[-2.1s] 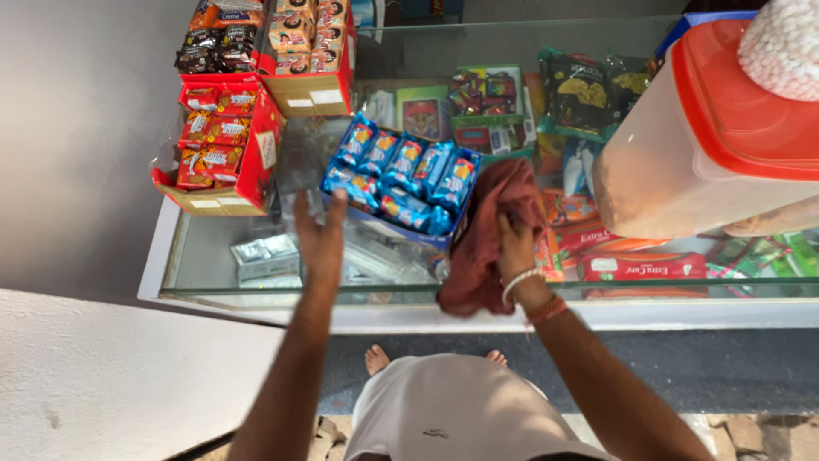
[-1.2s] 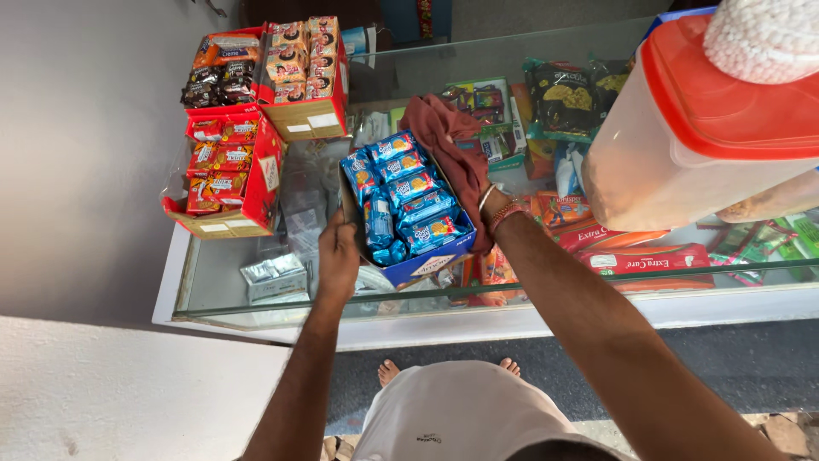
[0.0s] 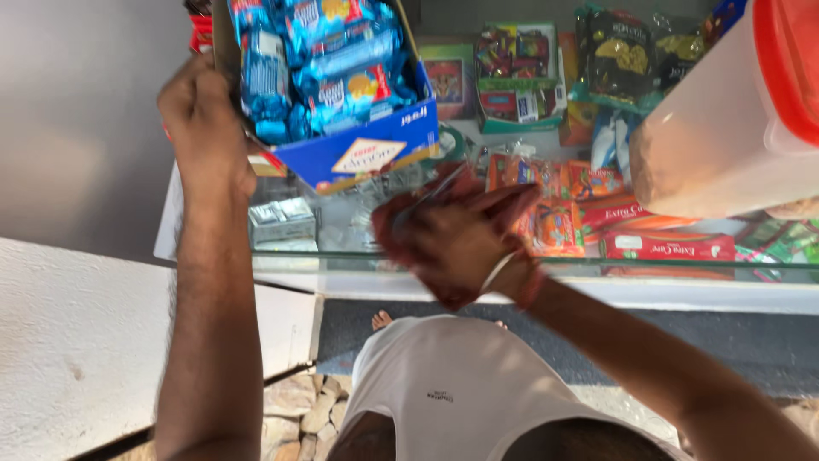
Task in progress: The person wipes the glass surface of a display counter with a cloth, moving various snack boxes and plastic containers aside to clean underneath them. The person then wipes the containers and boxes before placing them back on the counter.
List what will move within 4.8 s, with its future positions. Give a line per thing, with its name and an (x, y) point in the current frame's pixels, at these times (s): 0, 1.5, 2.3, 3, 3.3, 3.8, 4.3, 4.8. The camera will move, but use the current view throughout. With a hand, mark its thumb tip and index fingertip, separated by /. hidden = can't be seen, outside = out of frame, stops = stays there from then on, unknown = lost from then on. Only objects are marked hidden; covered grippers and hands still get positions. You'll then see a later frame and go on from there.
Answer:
maroon cloth: (454, 230) (520, 112) (526, 21) (548, 148) (541, 180) (507, 188) (503, 191) (611, 213)
box of blue biscuit packs: (326, 77) (393, 168) (354, 152) (352, 107) stops
left hand: (216, 79)/(244, 70) (322, 152)/(334, 131) (392, 204)/(333, 154) (387, 164)/(331, 102) (383, 163)/(324, 100) (529, 263)/(499, 192) (465, 204)/(484, 162) (581, 217)/(612, 183)
right hand: (431, 273)/(403, 248) (462, 101)/(475, 80) (479, 7)/outside (494, 135)/(508, 111) (486, 170)/(500, 146) (462, 210)/(468, 181) (502, 237)/(522, 180) (595, 240)/(634, 194)

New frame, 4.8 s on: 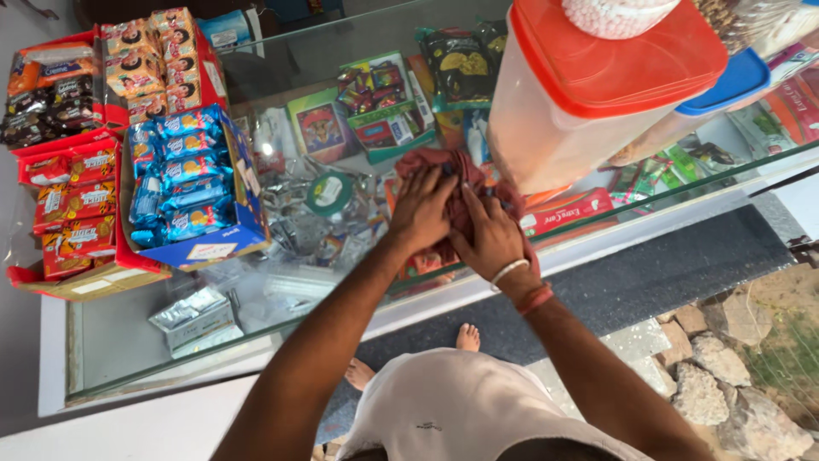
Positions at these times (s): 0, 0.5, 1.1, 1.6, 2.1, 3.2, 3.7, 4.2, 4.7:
maroon cloth: (458, 202) (469, 217) (464, 216) (463, 209) (467, 211) (465, 184) stops
blue box of small green and beige packets: outside outside outside outside outside outside outside (439, 37) (369, 123)
clear red-lidded jar of white candies: (617, 15) (617, 15) (617, 15) (617, 15) outside (634, 26) stops
left hand: (442, 212)/(453, 174) (459, 207)/(452, 186) (598, 25)/outside outside outside (518, 1)/outside (524, 23)/(536, 6) (433, 81)/(436, 63) (359, 185)/(349, 175)
right hand: (449, 233)/(464, 183) (449, 238)/(461, 182) (453, 234)/(461, 184) (453, 230)/(461, 180) (449, 222)/(462, 180) (447, 196)/(467, 162) (445, 195)/(467, 161) (448, 189)/(467, 161) (462, 191)/(482, 163)

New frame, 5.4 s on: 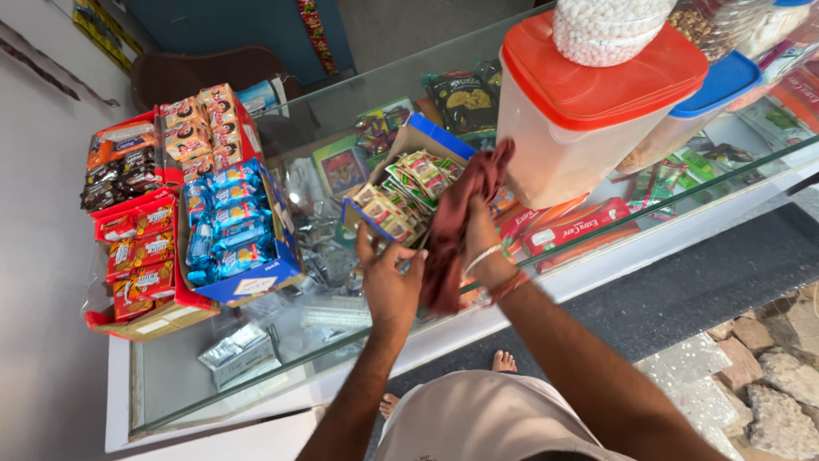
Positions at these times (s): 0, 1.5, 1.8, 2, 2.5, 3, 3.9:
maroon cloth: (458, 220) (487, 241) (486, 229) (468, 207) (475, 191) (503, 247) (423, 259)
blue box of small green and beige packets: (409, 190) (393, 227) (394, 221) (409, 222) (424, 242) (431, 197) (295, 181)
left hand: (420, 255)/(408, 253) (459, 296)/(410, 249) (433, 280)/(403, 270) (413, 285)/(392, 274) (406, 305)/(399, 298) (411, 280)/(404, 271) (296, 223)/(276, 230)
right hand: (474, 197)/(456, 199) (474, 251)/(470, 228) (475, 223)/(487, 200) (467, 216)/(465, 201) (479, 165)/(462, 159) (453, 218)/(454, 194) (410, 274)/(387, 232)

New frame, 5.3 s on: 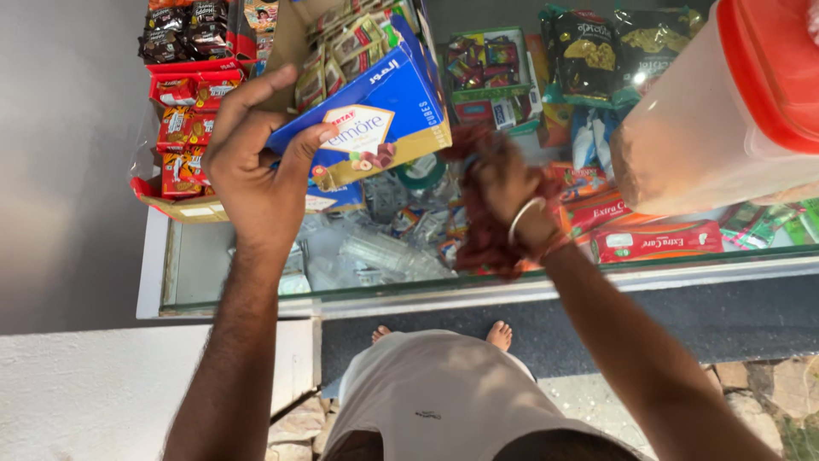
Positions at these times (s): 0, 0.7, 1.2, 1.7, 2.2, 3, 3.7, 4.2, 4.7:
maroon cloth: (496, 205) (501, 91) (445, 79) (551, 28) (508, 143) (519, 194) (521, 194) (437, 200) (569, 159)
blue box of small green and beige packets: (358, 90) (375, 17) outside (427, 27) (458, 26) (381, 8) (388, 16) stops
left hand: (327, 129)/(302, 134) (328, 96)/(307, 102) (367, 98)/(355, 76) (384, 116)/(387, 99) (439, 66)/(422, 54) (363, 54)/(358, 60) (416, 96)/(403, 78) (445, 230)/(441, 213) (413, 260)/(411, 246)
right hand: (478, 164)/(480, 133) (467, 123)/(476, 71) (390, 91)/(392, 58) outside (472, 112)/(492, 76) (496, 169)/(510, 133) (497, 169)/(513, 131) (400, 201)/(396, 166) (543, 134)/(562, 104)

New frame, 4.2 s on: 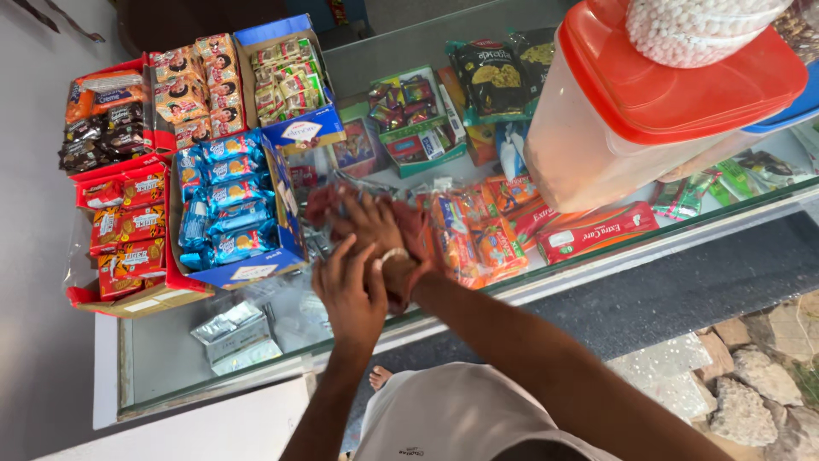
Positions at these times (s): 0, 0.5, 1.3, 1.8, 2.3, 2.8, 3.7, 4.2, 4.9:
maroon cloth: (377, 233) (488, 173) (489, 250) (502, 250) (504, 248) (504, 244) (495, 234) (491, 233) (504, 228)
clear red-lidded jar of white candies: (701, 28) (701, 28) (701, 28) (701, 28) (701, 28) outside (374, 178) (388, 186) (398, 189)
left hand: (378, 263)/(371, 248) (357, 296)/(353, 283) (491, 226)/(477, 198) (610, 68)/(572, 82) (719, 7)/outside outside (411, 231)/(347, 198) (420, 239)/(358, 200) (432, 209)/(341, 140)
right hand: (342, 241)/(332, 210) (460, 156)/(469, 126) (458, 243)/(462, 209) (458, 235)/(465, 207) (464, 233)/(466, 198) (467, 222)/(471, 190) (466, 223)/(474, 187) (466, 223)/(473, 186) (510, 191)/(508, 163)

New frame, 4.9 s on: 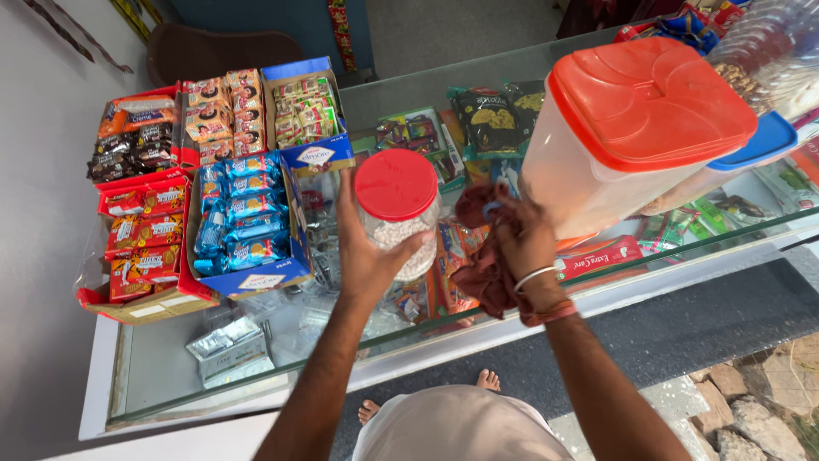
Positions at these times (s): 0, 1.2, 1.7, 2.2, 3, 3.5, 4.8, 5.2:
maroon cloth: (496, 254) (550, 240) (479, 256) (497, 240) (489, 244) (487, 240) (499, 231) (503, 240)
clear red-lidded jar of white candies: (398, 214) (434, 234) (452, 220) (452, 221) (455, 217) (459, 202) (477, 195) (466, 221)
left hand: (430, 233)/(347, 167) (492, 242)/(454, 195) (488, 233)/(416, 178) (461, 241)/(424, 173) (453, 235)/(417, 141) (483, 217)/(425, 154) (459, 216)/(431, 158) (466, 234)/(437, 169)
right hand: (502, 219)/(500, 193) (449, 219)/(454, 173) (507, 170)/(482, 170) (480, 144)/(457, 148) (488, 146)/(453, 152) (518, 163)/(481, 149) (539, 156)/(501, 143) (509, 147)/(468, 149)

